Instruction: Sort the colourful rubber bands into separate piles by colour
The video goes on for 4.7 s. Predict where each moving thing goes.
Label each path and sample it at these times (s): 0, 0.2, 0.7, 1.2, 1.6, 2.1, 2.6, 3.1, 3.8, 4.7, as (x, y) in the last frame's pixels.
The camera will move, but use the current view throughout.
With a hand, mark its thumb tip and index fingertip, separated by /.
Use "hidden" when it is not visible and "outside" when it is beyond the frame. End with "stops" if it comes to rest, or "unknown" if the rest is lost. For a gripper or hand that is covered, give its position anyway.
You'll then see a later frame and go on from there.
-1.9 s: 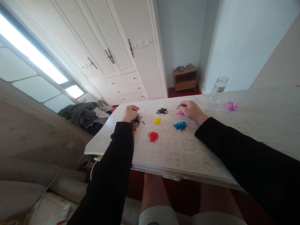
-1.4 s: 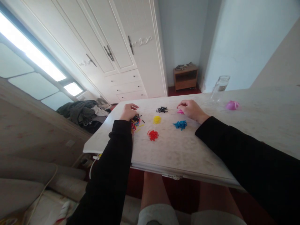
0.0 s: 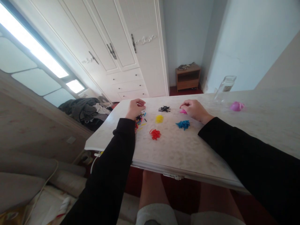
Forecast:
blue rubber band: (145, 114) (145, 114) (145, 115) (148, 112) (152, 113) (154, 111) (159, 114) (177, 117) hidden hidden
left hand: (145, 108)/(145, 105) (147, 108)/(146, 106) (147, 113)/(148, 109) (152, 108)/(151, 106) (156, 110)/(153, 106) (157, 109)/(152, 104) (159, 114)/(158, 108) (158, 111)/(155, 106) (159, 112)/(156, 108) (159, 109)/(159, 106)
right hand: (182, 107)/(180, 110) (182, 107)/(180, 110) (182, 107)/(180, 110) (182, 107)/(180, 110) (183, 107)/(180, 109) (171, 114)/(169, 115) (165, 125)/(160, 122) (179, 112)/(181, 119) (181, 112)/(184, 117) (181, 110)/(188, 117)

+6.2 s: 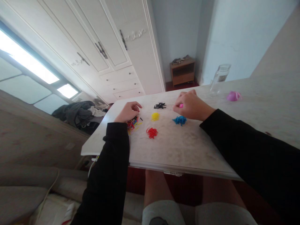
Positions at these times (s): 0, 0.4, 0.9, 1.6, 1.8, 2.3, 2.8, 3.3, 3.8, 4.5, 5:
pink rubber band: hidden hidden hidden (145, 113) (149, 113) (154, 115) (179, 101) hidden hidden hidden hidden
red rubber band: hidden hidden hidden hidden hidden (152, 117) (153, 122) (152, 126) hidden hidden hidden
left hand: (138, 114)/(142, 110) (139, 118)/(143, 114) (139, 114)/(143, 110) (147, 114)/(145, 111) (152, 115)/(146, 109) (156, 118)/(151, 111) (154, 124)/(152, 116) (153, 126)/(154, 117) (152, 129)/(157, 118) (145, 105)/(143, 107) (134, 99)/(133, 103)
right hand: (173, 107)/(179, 113) (173, 108)/(179, 114) (174, 109)/(177, 115) (173, 111)/(179, 116) (169, 114)/(174, 118) (162, 126)/(155, 123) (180, 99)/(181, 102) (181, 100)/(187, 107) (179, 98)/(185, 106) (175, 104)/(175, 103) (176, 104)/(174, 99)

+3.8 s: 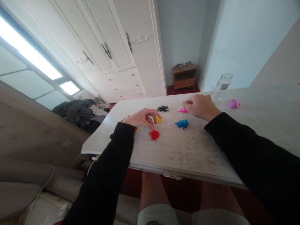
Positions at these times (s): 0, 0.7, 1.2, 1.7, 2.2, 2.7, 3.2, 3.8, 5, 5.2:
left hand: (154, 131)/(160, 121) (148, 107)/(147, 109) (138, 100)/(137, 104) (128, 130)/(130, 125) (129, 128)/(130, 128) (130, 127)/(132, 126) (128, 127)/(129, 128) (123, 127)/(127, 124) (129, 127)/(129, 130) (126, 126)/(127, 129)
right hand: (182, 102)/(187, 110) (177, 107)/(177, 106) (179, 107)/(177, 103) (178, 109)/(176, 106) (177, 112)/(174, 111) (176, 113)/(174, 112) (176, 114)/(174, 115) (175, 115)/(174, 116) (174, 117)/(173, 119) (174, 117)/(173, 119)

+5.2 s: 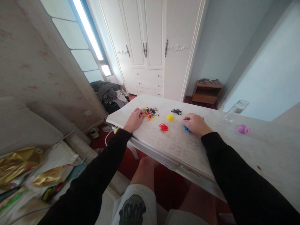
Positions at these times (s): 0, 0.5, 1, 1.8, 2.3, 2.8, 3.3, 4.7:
left hand: (144, 114)/(144, 116) (143, 113)/(143, 114) (141, 112)/(141, 114) (160, 120)/(159, 122) (166, 123)/(164, 125) (169, 129)/(165, 126) stops
right hand: (185, 121)/(183, 123) (184, 121)/(183, 123) (184, 122)/(182, 123) (178, 120)/(176, 121) (164, 127)/(163, 128) (166, 126)/(163, 127) (166, 126)/(163, 125) (190, 120)/(193, 123)

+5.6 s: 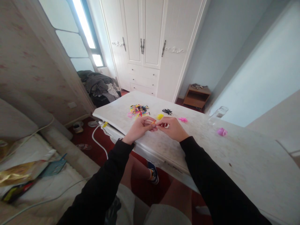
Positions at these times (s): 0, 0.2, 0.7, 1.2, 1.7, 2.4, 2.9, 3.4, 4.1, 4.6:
left hand: (158, 126)/(156, 123) (158, 125)/(156, 126) (158, 125)/(156, 126) (159, 127)/(157, 127) (159, 127)/(158, 128) (155, 120)/(154, 125) (156, 121)/(154, 128) (155, 119)/(155, 126) (156, 121)/(155, 128) (145, 118)/(143, 120)
right hand: (158, 126)/(156, 129) (162, 124)/(162, 126) (182, 124)/(182, 126) (162, 123)/(160, 123) (160, 124)/(159, 126) (157, 125)/(155, 126) (156, 124)/(153, 123) (162, 120)/(159, 120) (163, 122)/(162, 117) (164, 121)/(163, 120)

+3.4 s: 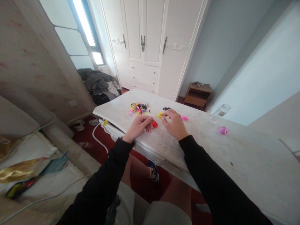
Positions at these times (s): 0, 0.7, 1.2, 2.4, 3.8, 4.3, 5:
pink rubber band: hidden hidden hidden hidden (131, 114) (151, 118) (184, 112)
left hand: (155, 117)/(155, 124) (156, 119)/(155, 126) (145, 116)/(143, 118) (137, 115)/(140, 114) (131, 113)/(128, 112) (152, 119)/(145, 117) (153, 122)/(147, 120)
right hand: (163, 118)/(159, 118) (163, 120)/(162, 115) (165, 120)/(163, 118) (162, 121)/(161, 123) (161, 123)/(160, 125) (155, 126)/(152, 127) (184, 112)/(182, 113)

